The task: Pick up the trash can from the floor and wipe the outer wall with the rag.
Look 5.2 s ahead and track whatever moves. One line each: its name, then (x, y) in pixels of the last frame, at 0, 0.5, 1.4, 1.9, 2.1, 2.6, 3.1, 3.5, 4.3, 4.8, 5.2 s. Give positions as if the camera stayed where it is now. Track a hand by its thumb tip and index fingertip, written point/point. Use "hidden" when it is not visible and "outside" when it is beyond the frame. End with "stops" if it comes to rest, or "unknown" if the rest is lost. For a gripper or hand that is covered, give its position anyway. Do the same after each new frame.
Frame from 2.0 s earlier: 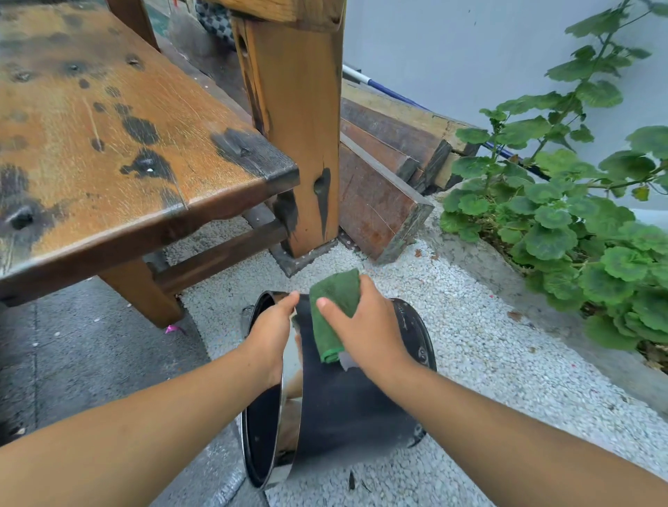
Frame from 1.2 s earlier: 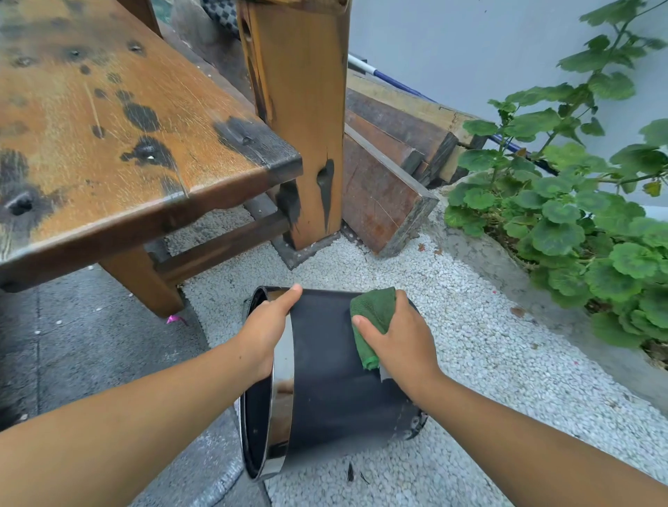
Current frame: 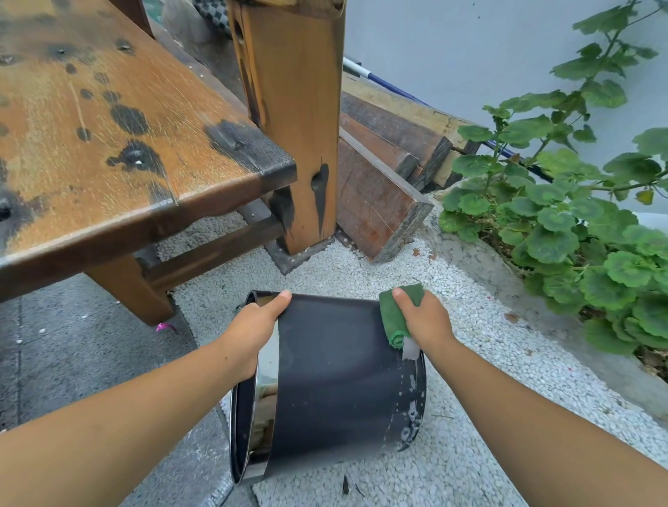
black trash can with chrome rim: (328, 381) (325, 382) (317, 368) (331, 355) (339, 354) (348, 348) (349, 346) (345, 344) (344, 355) (350, 343) (351, 338)
green rag with white tag: (398, 313) (379, 314) (384, 347) (396, 337) (406, 329) (411, 329) (417, 353) (411, 377) (420, 369) (436, 316) (418, 309)
left hand: (290, 287)/(297, 308) (293, 334)/(294, 322) (279, 295)/(285, 306) (293, 382)/(312, 349) (301, 329)/(317, 298) (320, 295)/(322, 293) (330, 283)/(303, 266) (321, 284)/(315, 284) (302, 351)/(323, 328) (335, 270)/(337, 278) (337, 264)/(326, 269)
right hand: (395, 286)/(401, 300) (364, 291)/(374, 299) (374, 328)/(387, 302) (389, 313)/(393, 309) (391, 297)/(402, 311) (400, 301)/(413, 320) (415, 322)/(415, 324) (406, 360)/(425, 329) (410, 342)/(425, 319) (408, 292)/(420, 312) (401, 286)/(412, 306)

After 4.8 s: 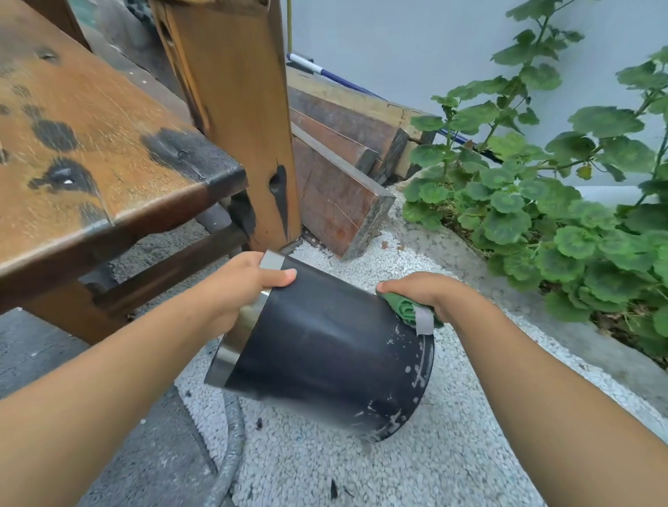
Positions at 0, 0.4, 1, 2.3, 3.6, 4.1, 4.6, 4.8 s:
green rag with white tag: (405, 308) (389, 303) (386, 321) (395, 333) (380, 341) (375, 382) (390, 384) (394, 364)
left hand: (296, 275)/(300, 282) (300, 268)/(290, 274) (296, 269)/(286, 275) (291, 339)/(301, 339) (293, 297)/(297, 304) (291, 300)/(289, 314) (260, 428)/(298, 403) (273, 394)/(303, 373)
right hand: (375, 288)/(390, 306) (370, 282)/(382, 301) (385, 296)/(389, 286) (389, 312)/(395, 294) (379, 321)/(383, 304) (371, 371)/(380, 342) (384, 370)/(392, 346) (386, 342)/(392, 327)

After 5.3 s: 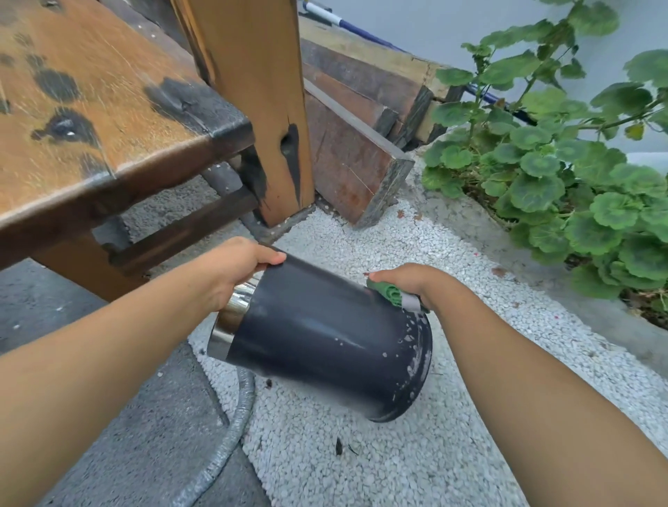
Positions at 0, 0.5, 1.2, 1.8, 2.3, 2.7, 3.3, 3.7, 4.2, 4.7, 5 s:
black trash can with chrome rim: (324, 337) (321, 333) (312, 328) (328, 326) (320, 325) (318, 321) (320, 310) (335, 308) (327, 318) (329, 320) (335, 321)
green rag with white tag: (389, 293) (391, 301) (390, 322) (400, 305) (385, 269) (382, 277) (393, 294) (413, 291) (401, 299) (399, 335) (408, 351)
left hand: (285, 261)/(286, 268) (280, 257)/(284, 259) (281, 249)/(283, 248) (296, 298)/(299, 289) (275, 255)/(274, 254) (273, 247)/(271, 243) (298, 254)/(297, 252) (316, 273)/(323, 265) (315, 256)/(317, 252) (319, 257)/(303, 259) (323, 279)/(326, 265)
right hand: (367, 275)/(384, 292) (374, 271)/(387, 299) (388, 299)/(401, 281) (391, 276)/(394, 283) (364, 249)/(384, 265) (373, 253)/(379, 257) (388, 278)/(399, 261) (408, 268)/(410, 267) (400, 277)/(405, 273) (395, 319)/(411, 300) (403, 335)/(419, 317)

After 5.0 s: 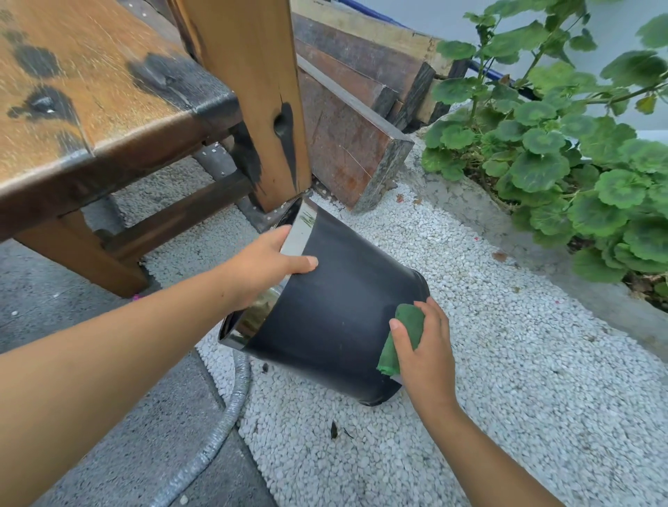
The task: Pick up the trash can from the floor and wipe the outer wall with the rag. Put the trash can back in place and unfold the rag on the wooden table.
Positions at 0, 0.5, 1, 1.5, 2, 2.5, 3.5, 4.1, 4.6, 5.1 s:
black trash can with chrome rim: (328, 305) (332, 307) (356, 318) (377, 337) (372, 262) (372, 225) hidden (372, 225) stops
green rag with white tag: (403, 335) (441, 331) (370, 206) (444, 276) (463, 248) (442, 224) hidden hidden hidden hidden
left hand: (314, 261)/(318, 247) (298, 315)/(308, 299) (348, 309)/(335, 299) (383, 383)/(358, 380) (334, 299)/(311, 284) (332, 241)/(320, 228) unknown
right hand: (397, 319)/(414, 301) (431, 309)/(446, 305) (348, 179)/(365, 161) (437, 247)/(431, 233) (465, 224)/(477, 221) (452, 203)/(459, 199) unknown

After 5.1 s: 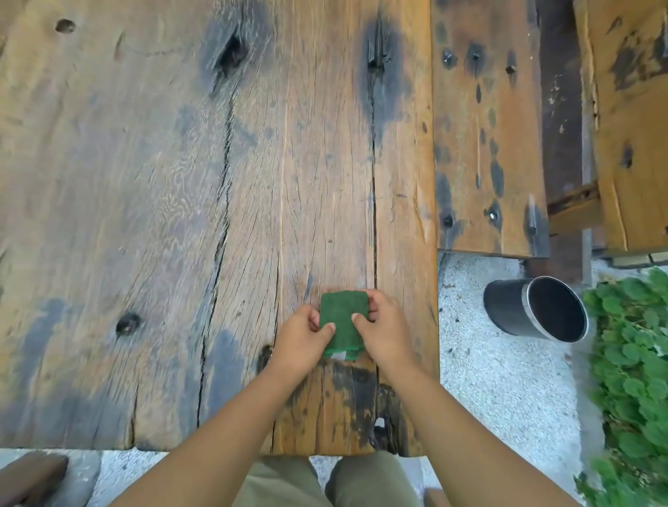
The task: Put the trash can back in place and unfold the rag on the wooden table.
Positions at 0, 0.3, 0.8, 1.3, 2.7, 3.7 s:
green rag with white tag: (343, 323) (342, 320) (343, 296) (341, 287) (306, 287) (317, 321)
left hand: (330, 324)/(320, 329) (330, 315)/(322, 302) (321, 246)/(328, 250) (347, 308)/(347, 305) (272, 281)/(269, 280) (307, 341)/(310, 287)
right hand: (355, 313)/(356, 294) (359, 304)/(368, 295) (361, 247)/(359, 246) (364, 268)/(365, 262) (295, 302)/(312, 284) (326, 368)/(336, 299)

